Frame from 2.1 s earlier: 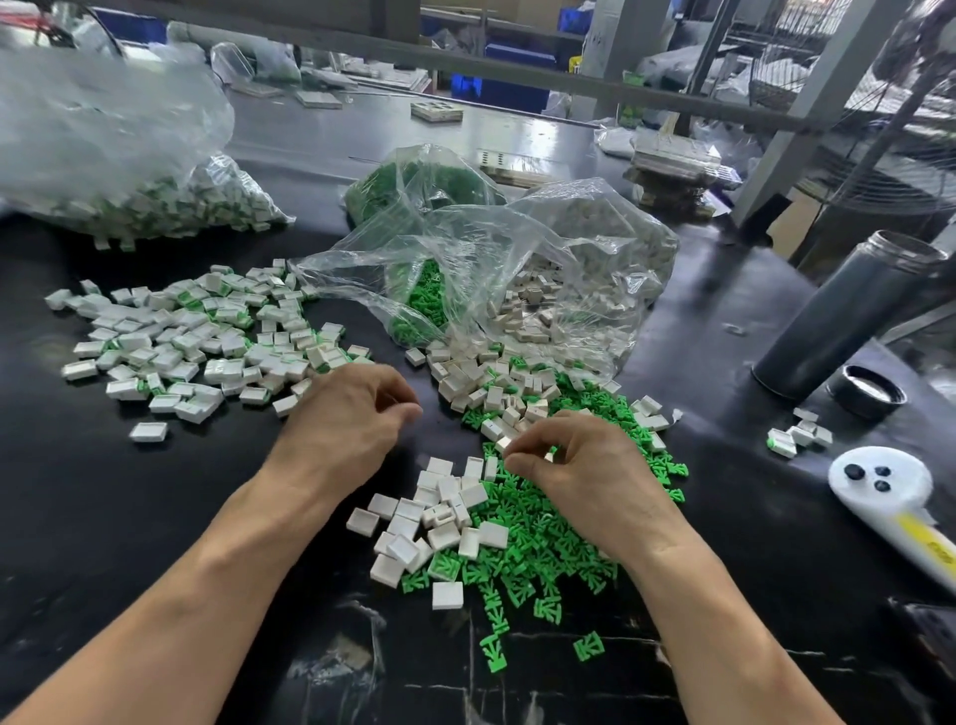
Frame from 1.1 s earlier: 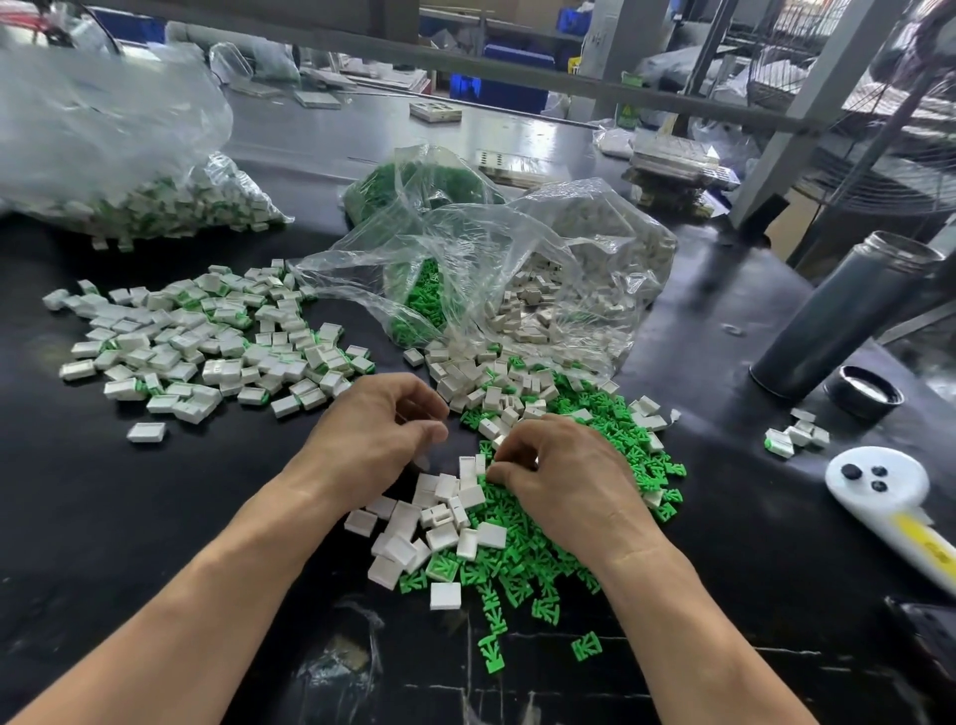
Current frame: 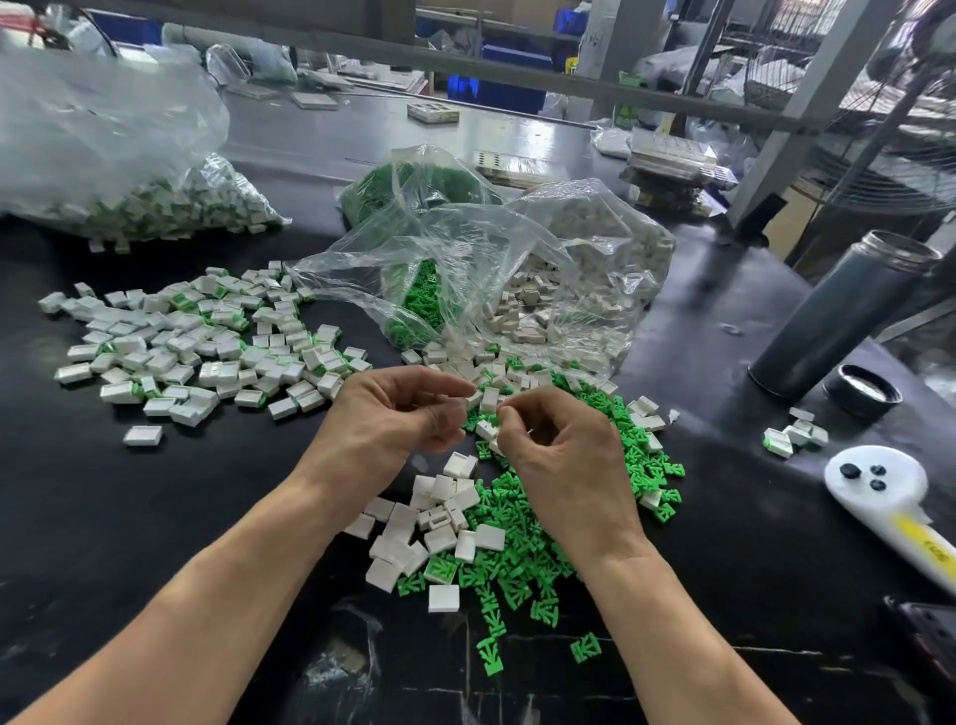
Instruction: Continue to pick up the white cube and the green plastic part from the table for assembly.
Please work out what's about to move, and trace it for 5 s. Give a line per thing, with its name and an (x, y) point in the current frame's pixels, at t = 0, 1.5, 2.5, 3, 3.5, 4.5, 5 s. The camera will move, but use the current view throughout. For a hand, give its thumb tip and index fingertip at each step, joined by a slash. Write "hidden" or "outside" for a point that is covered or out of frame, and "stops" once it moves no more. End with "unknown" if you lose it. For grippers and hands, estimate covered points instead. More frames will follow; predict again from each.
white plastic cube housing: (460, 402) (484, 408) (481, 410) (481, 406) (479, 416) (479, 423) (484, 415)
left hand: (464, 413)/(472, 394) (489, 410)/(484, 421) (475, 420)/(478, 423) (479, 412)/(479, 414) (470, 423)/(480, 427) (466, 431)/(483, 432) (471, 424)/(483, 428)
right hand: (501, 412)/(497, 418) (506, 397)/(503, 405) (499, 407)/(490, 418) (502, 406)/(493, 411) (492, 421)/(484, 422) (494, 429)/(485, 436) (498, 426)/(486, 428)

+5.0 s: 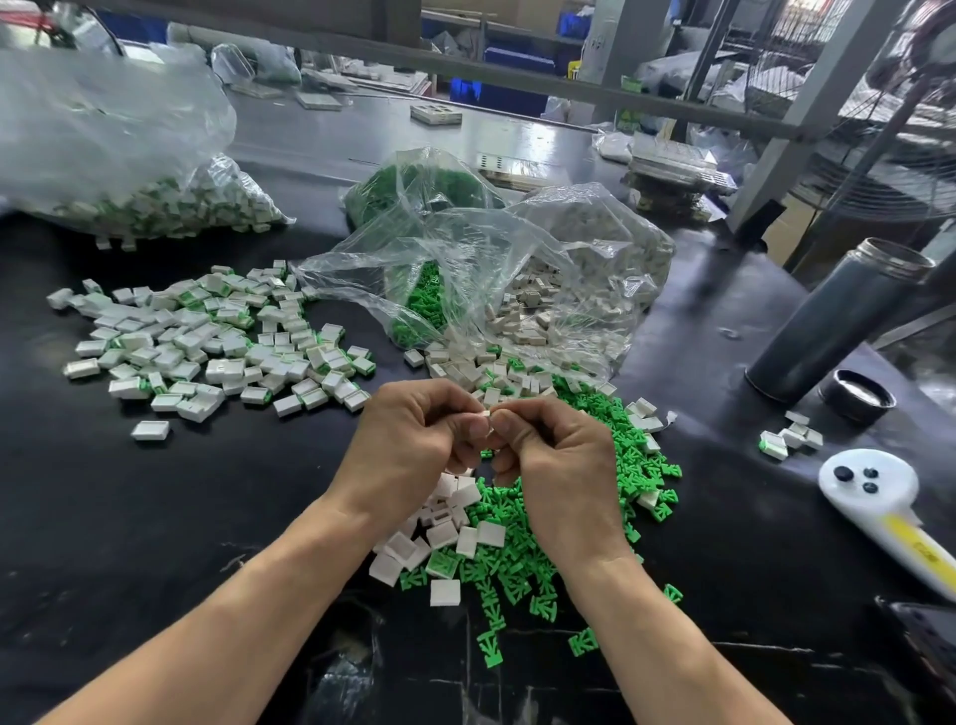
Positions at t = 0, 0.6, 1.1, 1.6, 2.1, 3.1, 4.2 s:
white plastic cube housing: (485, 414) (509, 408) (513, 413) (513, 412) (516, 416) (509, 417) (487, 413)
green plastic clip: (502, 417) (523, 405) (522, 409) (522, 410) (522, 412) hidden (492, 413)
left hand: (472, 423)/(485, 427) (511, 415)/(508, 413) (512, 423)/(518, 414) (514, 423)/(520, 418) (520, 424)/(524, 416) (516, 425)/(526, 422) (485, 422)/(494, 410)
right hand: (499, 425)/(488, 427) (540, 366)/(476, 430) (536, 376)/(473, 416) (535, 375)/(482, 433) (536, 389)/(471, 430) (533, 393)/(474, 408) (496, 417)/(495, 414)

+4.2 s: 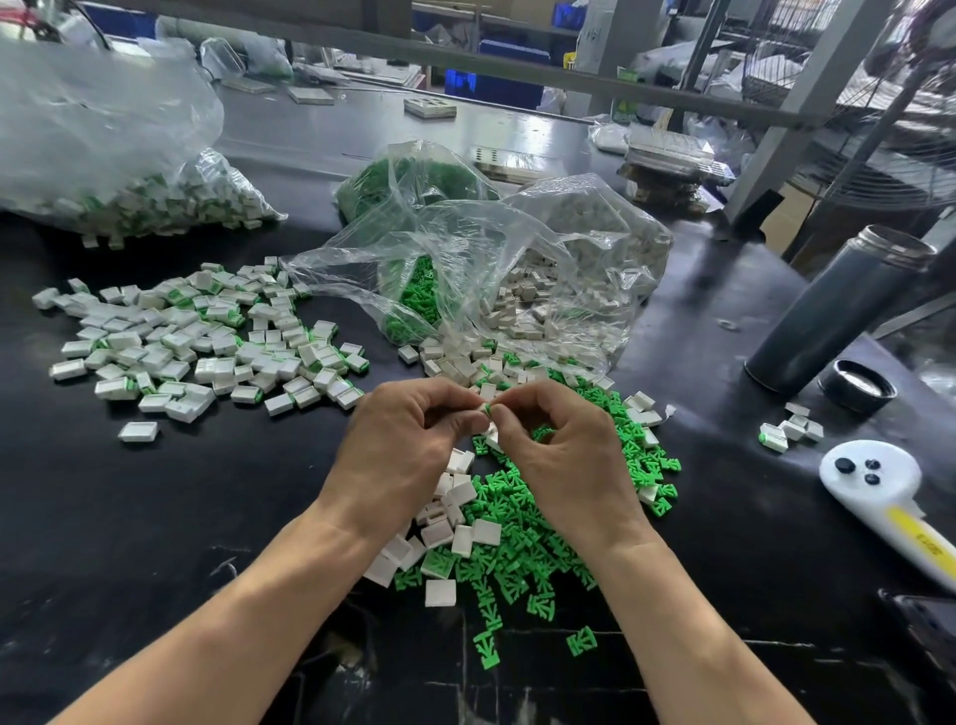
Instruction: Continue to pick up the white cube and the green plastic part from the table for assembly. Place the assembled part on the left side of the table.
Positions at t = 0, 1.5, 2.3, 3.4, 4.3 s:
white plastic cube housing: (482, 410) (480, 403) (477, 417) (403, 401) hidden
green plastic clip: (487, 410) (486, 406) hidden (412, 401) hidden
left hand: (480, 418)/(489, 406) (481, 411)/(477, 398) (496, 426)/(486, 414) (415, 400)/(416, 385) (319, 371)/(310, 359)
right hand: (491, 413)/(490, 411) (493, 416)/(490, 407) (492, 414)/(492, 424) (531, 413)/(533, 416) (508, 440)/(510, 438)

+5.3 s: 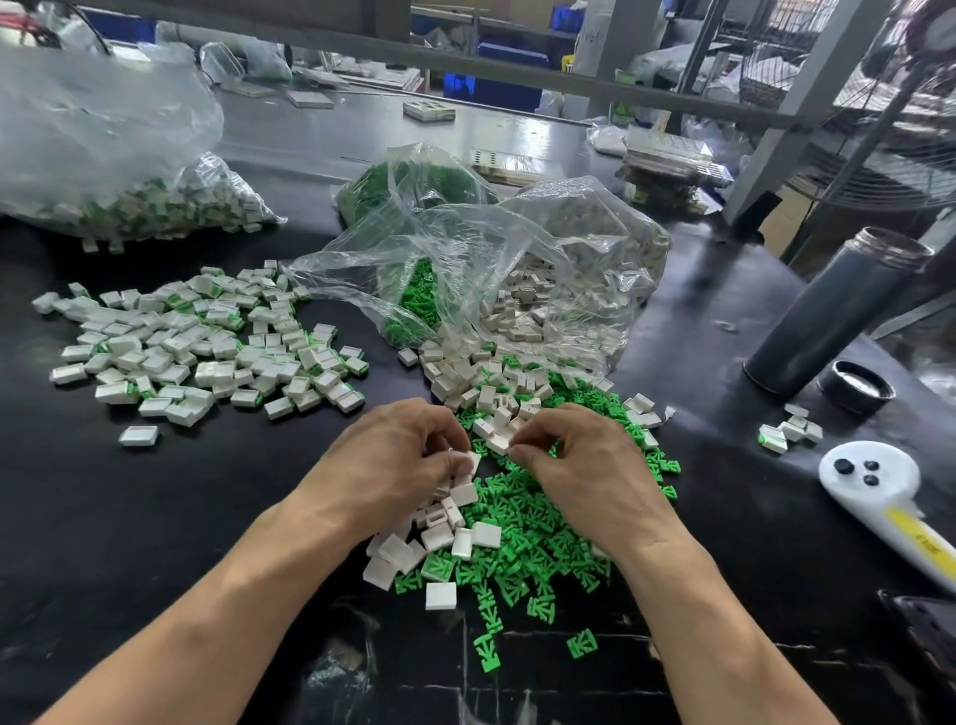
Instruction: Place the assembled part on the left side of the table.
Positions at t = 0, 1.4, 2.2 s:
white plastic cube housing: (444, 483) (465, 435) (461, 434)
left hand: (477, 458)/(469, 451) (475, 431)/(476, 417) (481, 434)/(469, 444)
right hand: (508, 446)/(513, 447) (506, 430)/(497, 421) (505, 431)/(508, 427)

